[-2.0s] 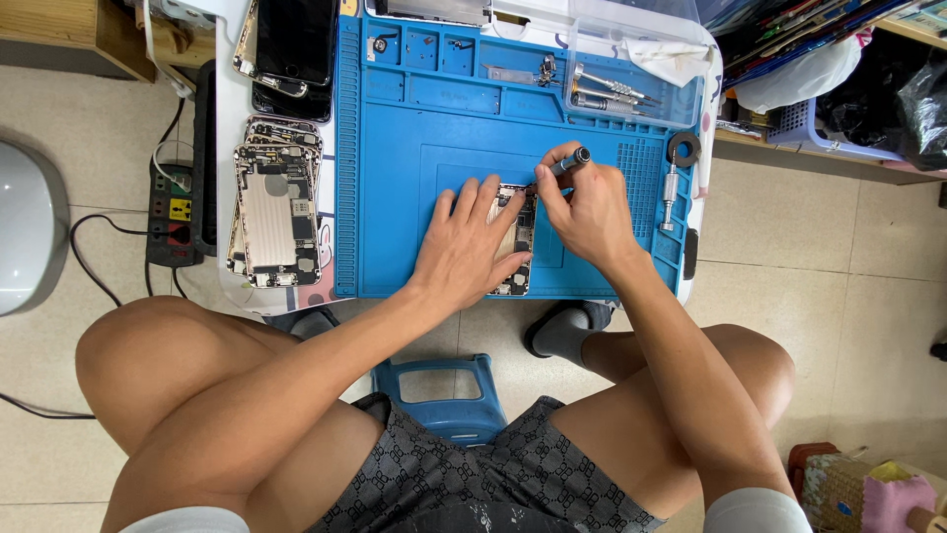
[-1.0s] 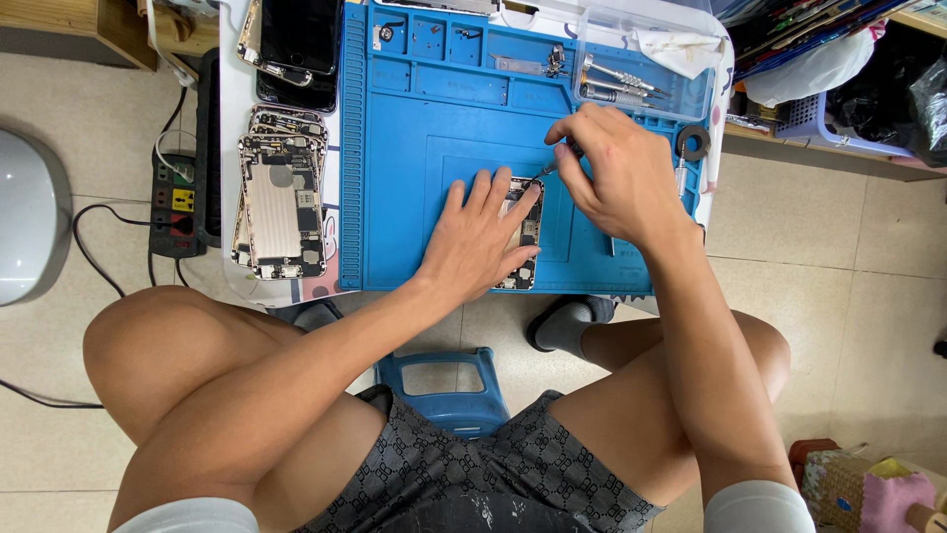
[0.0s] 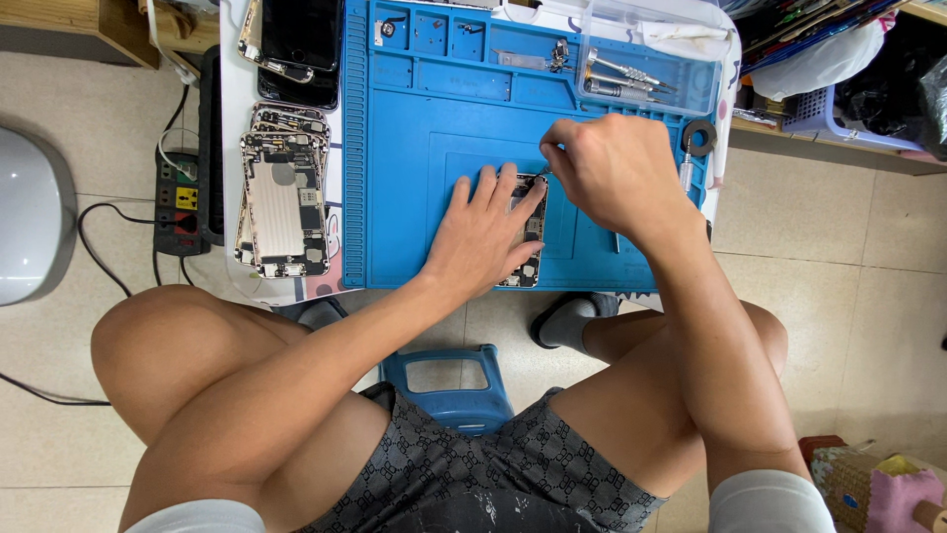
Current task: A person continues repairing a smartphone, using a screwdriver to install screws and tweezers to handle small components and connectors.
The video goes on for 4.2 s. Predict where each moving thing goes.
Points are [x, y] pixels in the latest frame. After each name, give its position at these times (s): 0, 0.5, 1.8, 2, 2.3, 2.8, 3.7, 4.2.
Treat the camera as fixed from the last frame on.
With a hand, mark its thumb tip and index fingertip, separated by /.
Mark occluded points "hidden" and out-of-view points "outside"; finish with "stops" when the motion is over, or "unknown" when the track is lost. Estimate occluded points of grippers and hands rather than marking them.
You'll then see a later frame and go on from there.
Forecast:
blue-silver precision screwdriver: [561, 157] [559, 163] [630, 139] [658, 126] [647, 124] [627, 141] [620, 158] [620, 157]
left hand: [543, 245]/[540, 187] [541, 245]/[541, 185] [543, 248]/[541, 185] [545, 247]/[539, 177] [542, 244]/[539, 177] [540, 246]/[539, 184] [545, 169]/[559, 151] [542, 162]/[551, 159]
right hand: [559, 149]/[561, 148] [560, 151]/[562, 151] [610, 142]/[618, 133] [645, 114]/[658, 120] [676, 105]/[636, 107] [612, 126]/[610, 122] [626, 141]/[602, 155] [632, 140]/[606, 154]

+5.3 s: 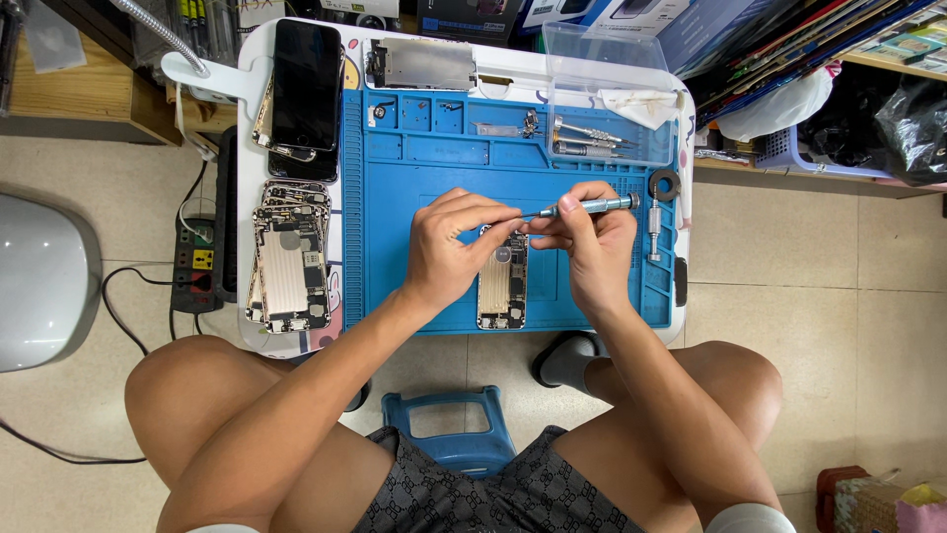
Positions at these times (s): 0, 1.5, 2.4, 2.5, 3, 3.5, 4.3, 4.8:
blue-silver precision screwdriver: [583, 207] [565, 216] [556, 216] [552, 217] [553, 219] [547, 226] stops
left hand: [516, 216]/[524, 214] [507, 266]/[511, 240] [506, 268]/[511, 239] [505, 268]/[511, 239] [511, 280]/[515, 239] [512, 293]/[515, 244] [507, 306]/[515, 247] [507, 306]/[513, 244]
right hand: [566, 199]/[565, 205] [541, 210]/[545, 222] [534, 216]/[541, 219] [529, 218]/[537, 219] [540, 211]/[537, 207] [541, 215]/[540, 203] [544, 221]/[542, 217] [542, 222]/[539, 218]

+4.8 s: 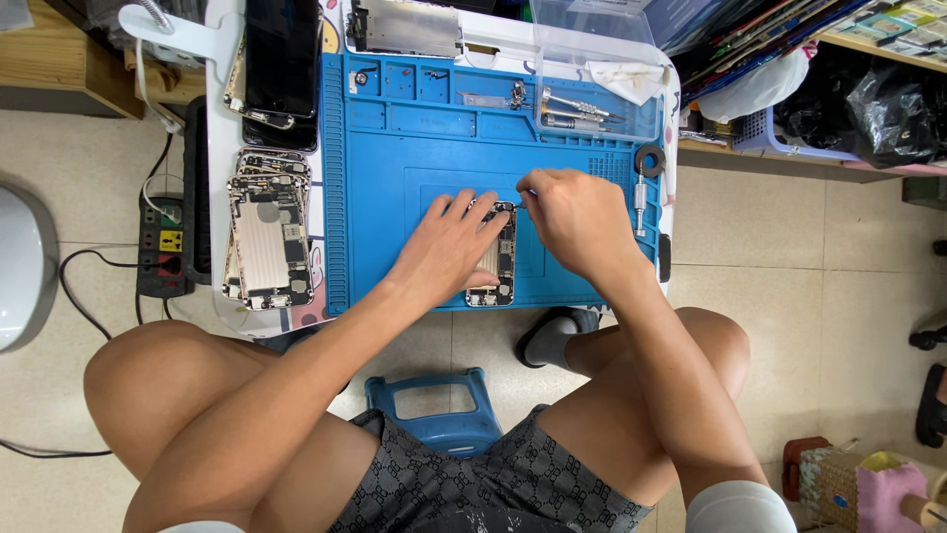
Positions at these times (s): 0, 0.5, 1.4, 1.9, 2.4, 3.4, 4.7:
blue-silver precision screwdriver: [534, 197] [536, 198] [540, 205] [535, 195] [585, 191] [592, 196] [588, 206]
left hand: [497, 282]/[503, 219] [495, 281]/[502, 219] [495, 281]/[504, 216] [495, 284]/[505, 216] [496, 285]/[504, 215] [518, 219]/[519, 202] [522, 220]/[529, 221]
right hand: [534, 194]/[531, 191] [536, 190]/[532, 186] [537, 200]/[531, 182] [535, 194]/[536, 190] [587, 179]/[577, 165] [591, 180]/[593, 186] [583, 190]/[568, 204]

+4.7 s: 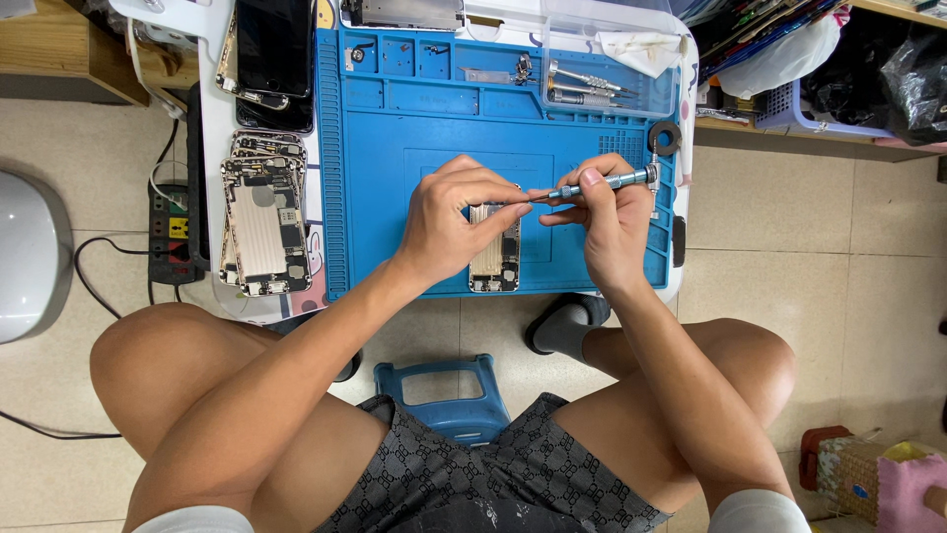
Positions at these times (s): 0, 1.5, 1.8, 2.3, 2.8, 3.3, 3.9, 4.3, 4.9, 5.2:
blue-silver precision screwdriver: [593, 187] [559, 181] [557, 183] [556, 182] [550, 170] [541, 176] stops
left hand: [522, 202]/[530, 203] [501, 241]/[502, 200] stops
right hand: [587, 170]/[572, 185] [542, 171]/[542, 184] [540, 171]/[542, 184] [538, 172]/[540, 185] [524, 172]/[536, 132] [541, 155]/[530, 154] [536, 164]/[532, 156] [540, 165]/[539, 164] [533, 172]/[530, 163] [536, 165]/[539, 170]

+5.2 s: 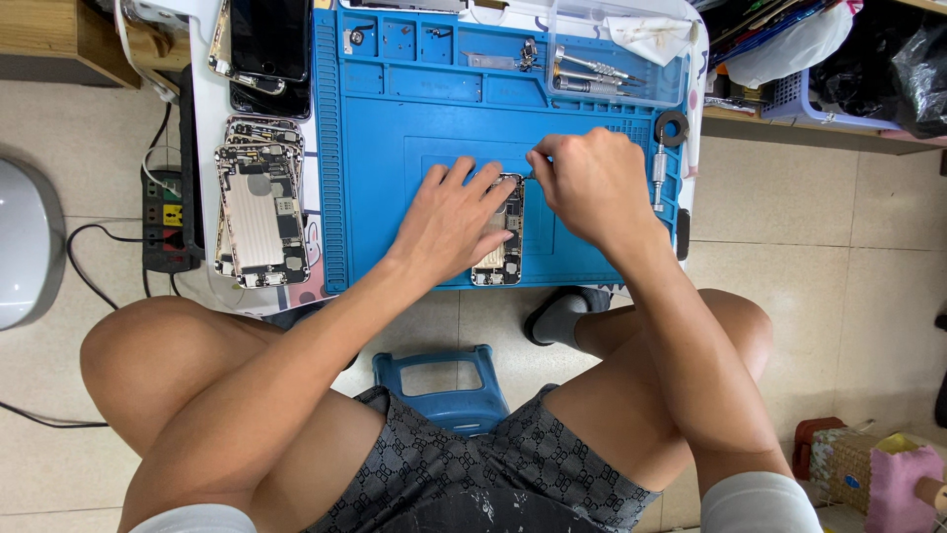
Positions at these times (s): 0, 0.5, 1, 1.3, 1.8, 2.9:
blue-silver precision screwdriver: [549, 166] [552, 166] [561, 169] [577, 164] [582, 166] [575, 141]
left hand: [507, 236]/[509, 187] [507, 235]/[510, 186] [506, 236]/[511, 186] [508, 235]/[510, 188] [513, 185]/[517, 184] [501, 160]/[506, 157]
right hand: [543, 155]/[545, 160] [544, 158]/[545, 157] [543, 154]/[546, 150] [567, 152]/[563, 145] [574, 148]/[563, 147] [568, 128]/[550, 140]

